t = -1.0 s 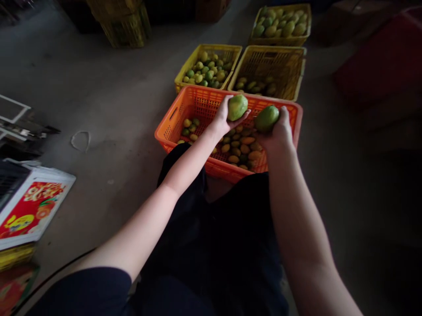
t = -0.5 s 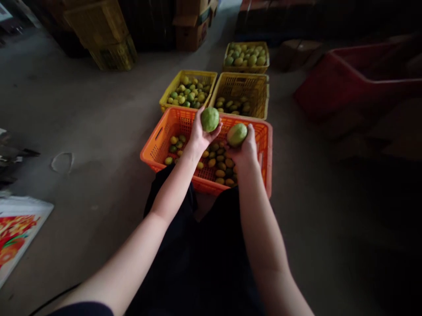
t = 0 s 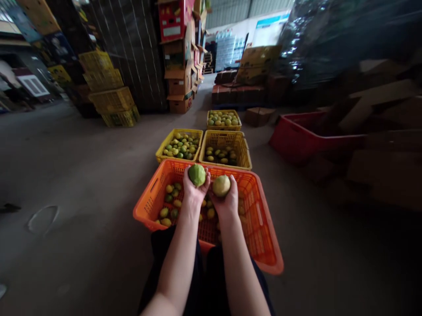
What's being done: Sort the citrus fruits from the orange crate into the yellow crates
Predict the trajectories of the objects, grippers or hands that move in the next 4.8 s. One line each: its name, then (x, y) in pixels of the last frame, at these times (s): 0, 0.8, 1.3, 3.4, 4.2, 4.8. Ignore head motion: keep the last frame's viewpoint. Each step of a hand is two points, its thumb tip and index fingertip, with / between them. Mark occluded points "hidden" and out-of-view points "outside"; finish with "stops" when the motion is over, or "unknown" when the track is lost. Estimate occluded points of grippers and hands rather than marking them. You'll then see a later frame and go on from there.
large green citrus fruit: (196, 175) (187, 177) (183, 177) (189, 182) (195, 184) (190, 175)
green and pale yellow citrus fruit: (222, 185) (209, 185) (205, 186) hidden (214, 189) (216, 184)
left hand: (190, 166)/(201, 166) (177, 168)/(183, 170) (174, 169)/(179, 170) (181, 178)/(183, 176) (184, 171)/(197, 175) (183, 169)/(189, 162)
right hand: (229, 174)/(221, 177) (212, 174)/(210, 178) (208, 176)/(207, 178) unknown

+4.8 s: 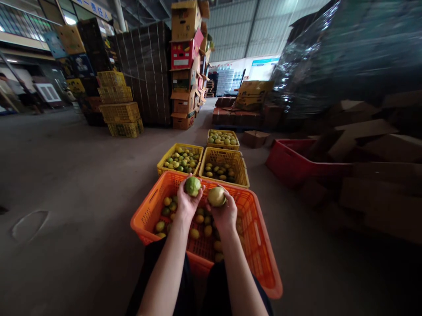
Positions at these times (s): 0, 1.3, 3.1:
large green citrus fruit: (193, 186) (194, 189) (169, 189)
green and pale yellow citrus fruit: (217, 197) (215, 198) (187, 165)
left hand: (187, 180)/(193, 174) (188, 183)/(190, 182) (163, 185)/(169, 180)
right hand: (224, 191)/(220, 187) (222, 194)/(218, 191) (195, 174)/(193, 176)

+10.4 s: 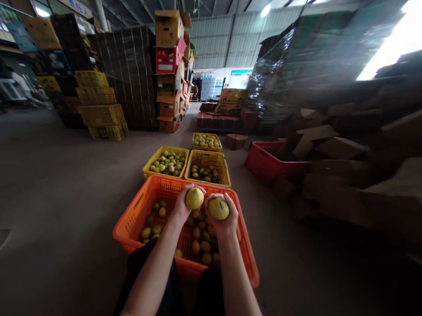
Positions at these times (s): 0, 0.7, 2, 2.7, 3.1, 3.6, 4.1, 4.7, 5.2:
large green citrus fruit: (219, 208) (209, 200) (209, 199) (203, 197) (201, 205) (200, 205) (200, 203) stops
yellow citrus fruit: (194, 198) (198, 184) (189, 190) (181, 191) (178, 195) (178, 196) (177, 196) (178, 202) (176, 195)
left hand: (193, 184)/(203, 192) (199, 180)/(195, 178) (187, 180)/(192, 180) (180, 182)/(185, 180) (178, 182)/(181, 184) (178, 183)/(181, 185) (175, 182)/(177, 186) (178, 184)/(178, 198) (174, 183)/(176, 185)
right hand: (223, 195)/(216, 197) (216, 190)/(213, 190) (218, 192)/(210, 189) (211, 190)/(200, 193) (208, 191)/(200, 194) (205, 192)/(198, 194) (205, 191)/(199, 192) (205, 192)/(198, 192) (206, 191)/(197, 189)

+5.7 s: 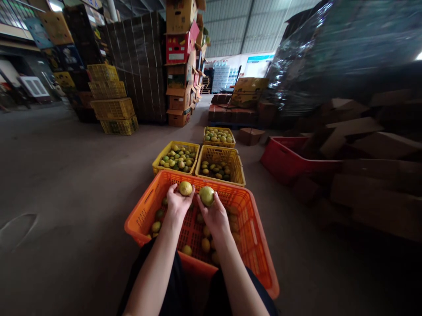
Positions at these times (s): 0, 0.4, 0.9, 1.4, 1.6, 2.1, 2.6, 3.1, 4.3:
large green citrus fruit: (207, 196) (209, 195) (209, 204) (215, 202) (213, 202) (214, 208) (211, 212) (210, 209) (212, 205)
right hand: (213, 192)/(213, 190) (217, 189)/(211, 190) (216, 190)/(209, 191) (222, 193)/(216, 194) (219, 198)/(214, 195) (219, 205)/(218, 202) (215, 205)/(214, 204) (212, 198)/(209, 201) (220, 191)/(211, 196)

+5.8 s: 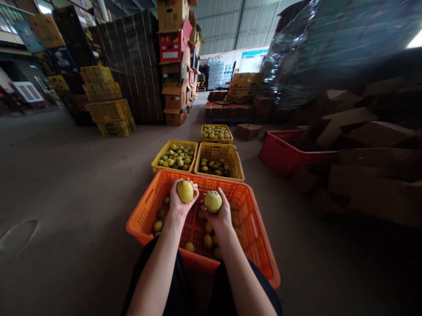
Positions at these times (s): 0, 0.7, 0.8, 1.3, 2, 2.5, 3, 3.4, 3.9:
large green citrus fruit: (212, 201) (212, 195) (215, 197) (215, 197) (222, 200) (240, 202) (244, 204) (236, 200) (234, 202)
yellow citrus fruit: (185, 191) (186, 186) (185, 186) (190, 191) (194, 193) (214, 197) (218, 197) (214, 198) (213, 197)
left hand: (183, 179)/(186, 180) (182, 181)/(186, 174) (183, 180)/(189, 173) (183, 182)/(187, 175) (187, 185)/(191, 177) (205, 188)/(210, 181) (210, 188)/(215, 182) (206, 193)/(209, 190) (207, 190)/(209, 192)
right hand: (218, 188)/(212, 192) (218, 190)/(212, 187) (220, 188)/(210, 187) (222, 193)/(216, 185) (231, 193)/(223, 184) (250, 196)/(246, 187) (254, 199)/(251, 188) (243, 199)/(240, 193) (239, 200)/(236, 195)

